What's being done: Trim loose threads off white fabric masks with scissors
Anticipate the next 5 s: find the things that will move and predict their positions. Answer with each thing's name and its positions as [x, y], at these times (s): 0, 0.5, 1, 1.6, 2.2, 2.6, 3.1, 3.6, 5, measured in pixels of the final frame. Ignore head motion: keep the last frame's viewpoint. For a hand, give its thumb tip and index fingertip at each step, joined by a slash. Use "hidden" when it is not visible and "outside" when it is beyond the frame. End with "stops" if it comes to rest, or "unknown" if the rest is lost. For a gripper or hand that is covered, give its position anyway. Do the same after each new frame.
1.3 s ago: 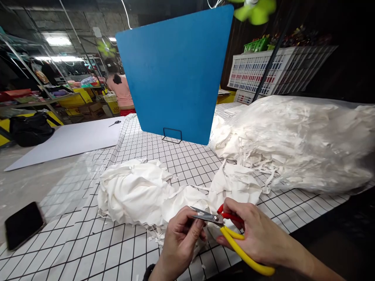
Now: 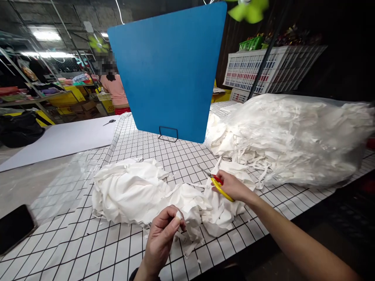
red and yellow scissors: [217, 183] [213, 162] [185, 189] [208, 162] [206, 221] [205, 228] [181, 210] [199, 218] [197, 226]
white fabric mask: [187, 205] [177, 210] [173, 221] [136, 192] [159, 200] [159, 200] [151, 200] [152, 202] [154, 203]
left hand: [178, 220]/[181, 225] [146, 231]/[145, 242] [133, 218]/[130, 227] [126, 116]/[123, 123] [184, 215]/[194, 232] [186, 214]/[188, 219] [167, 221]/[172, 223] [167, 218]/[172, 222] [175, 223]/[182, 229]
right hand: [212, 187]/[218, 182] [212, 165]/[213, 162] [184, 195]/[187, 187] [197, 176]/[197, 173] [190, 224]/[198, 220] [193, 230]/[203, 226] [170, 216]/[178, 206] [192, 228]/[198, 213] [192, 230]/[201, 221]

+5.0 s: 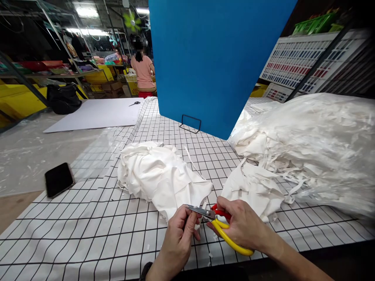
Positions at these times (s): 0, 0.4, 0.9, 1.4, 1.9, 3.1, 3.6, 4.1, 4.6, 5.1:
red and yellow scissors: [218, 222] [266, 188] [252, 214] [251, 169] [259, 155] [297, 194] [307, 190] [256, 220] [245, 207] [250, 215]
white fabric mask: [180, 190] [178, 188] [178, 183] [175, 176] stops
white fabric mask: [251, 190] [251, 190] [251, 190] [252, 204] [258, 198] [247, 181] [250, 149] [245, 179] [236, 181] [234, 181]
left hand: [197, 214]/[202, 221] [153, 170]/[155, 171] [169, 167]/[167, 169] [230, 212]/[230, 200] [225, 198]/[225, 198] [215, 179]/[221, 178] [238, 116]/[246, 121] [255, 205]/[259, 222] [241, 216]/[243, 221] unknown
right hand: [211, 225]/[222, 219] [252, 189]/[262, 189] [249, 217]/[255, 211] [251, 172]/[253, 167] [253, 152]/[257, 149] [271, 188]/[283, 180] [282, 181]/[295, 177] [251, 215]/[256, 210] [240, 212]/[241, 200] [237, 209]/[244, 203]

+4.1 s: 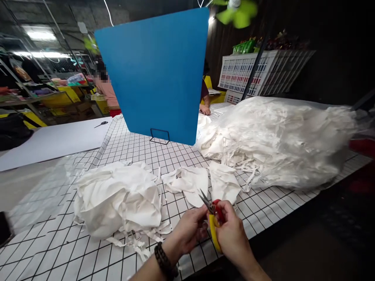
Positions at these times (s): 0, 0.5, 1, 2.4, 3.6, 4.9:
red and yellow scissors: [212, 219] [200, 209] [207, 215] [213, 227] [216, 224] [246, 144]
white fabric mask: [190, 184] [183, 187] [187, 188] [186, 190] [186, 192] [193, 175]
left hand: [208, 205]/[215, 219] [196, 219]/[202, 223] unknown
right hand: [208, 214]/[212, 209] [196, 215]/[197, 203] [195, 213]/[203, 205] [207, 227]/[215, 219] [208, 222]/[219, 218] [227, 147]/[236, 145]

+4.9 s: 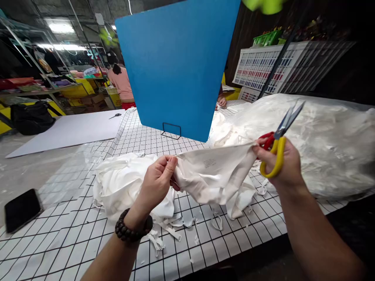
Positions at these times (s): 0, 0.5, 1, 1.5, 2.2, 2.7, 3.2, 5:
red and yellow scissors: [277, 143] [223, 159] [214, 190] [209, 200] [223, 215] [217, 217] [217, 218] [240, 178]
white fabric mask: [214, 172] [200, 178] [197, 178] [197, 179] [196, 181] [196, 181] [196, 181] [133, 186]
left hand: [177, 159]/[180, 167] [182, 172]/[178, 171] [198, 205]/[194, 206] [202, 206]/[201, 214] [198, 202]/[198, 208] [199, 204]/[201, 211] [198, 205]/[200, 212] [136, 165]/[125, 171]
right hand: [253, 145]/[263, 143] [217, 163]/[224, 160] [207, 194]/[214, 190] [201, 201]/[207, 195] [216, 221]/[223, 209] [212, 219]/[218, 209] [213, 218]/[221, 213] [239, 180]/[247, 176]

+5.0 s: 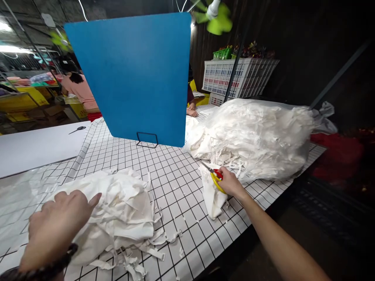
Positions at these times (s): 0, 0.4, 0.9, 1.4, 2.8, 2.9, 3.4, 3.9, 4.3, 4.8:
red and yellow scissors: [214, 176] [224, 157] [199, 177] [216, 184] [196, 213] [202, 209] [210, 230] [209, 231] [209, 230] [216, 219]
white fabric mask: [213, 195] [192, 189] [188, 223] [182, 214] [173, 196] stops
left hand: [102, 185]/[87, 196] [209, 186]/[213, 193] [195, 200]/[192, 203] [175, 200]/[170, 206] [188, 223]/[192, 232] [188, 220]/[192, 225] [188, 220]/[192, 228] [188, 221]/[192, 230] [188, 222]/[192, 230] [187, 217]/[191, 225]
right hand: [214, 179]/[220, 173] [210, 161]/[212, 160] [189, 190]/[194, 178] [212, 186]/[216, 183] [187, 218]/[196, 210] [193, 214]/[202, 207] [202, 241]/[210, 221] [201, 239]/[210, 223] [201, 236]/[211, 224] [202, 224]/[212, 221]

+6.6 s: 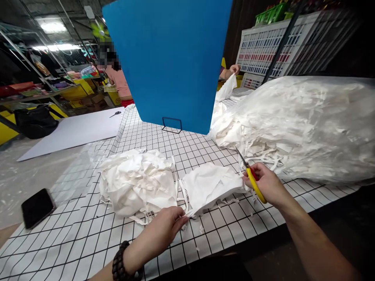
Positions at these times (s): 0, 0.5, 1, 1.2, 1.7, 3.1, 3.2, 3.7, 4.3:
red and yellow scissors: [251, 176] [249, 184] [235, 216] [236, 220] [232, 220] [230, 220] [242, 216] [221, 198] [234, 137]
white fabric mask: [211, 186] [214, 187] [215, 184] [216, 185] [215, 184] [216, 185] [214, 187] [200, 184] [143, 173]
left hand: [189, 218]/[186, 226] [194, 201]/[202, 209] [205, 202]/[214, 209] [207, 205]/[212, 215] [206, 206]/[211, 215] [205, 206]/[212, 216] [203, 204]/[210, 214] [214, 207]/[215, 198] [132, 155]/[118, 147]
right hand: [241, 178]/[248, 174] [246, 186]/[253, 183] [222, 222]/[234, 211] [225, 224]/[237, 213] [223, 222]/[234, 214] [223, 221]/[238, 220] [227, 212]/[239, 210] [212, 199]/[218, 193] [231, 136]/[235, 133]

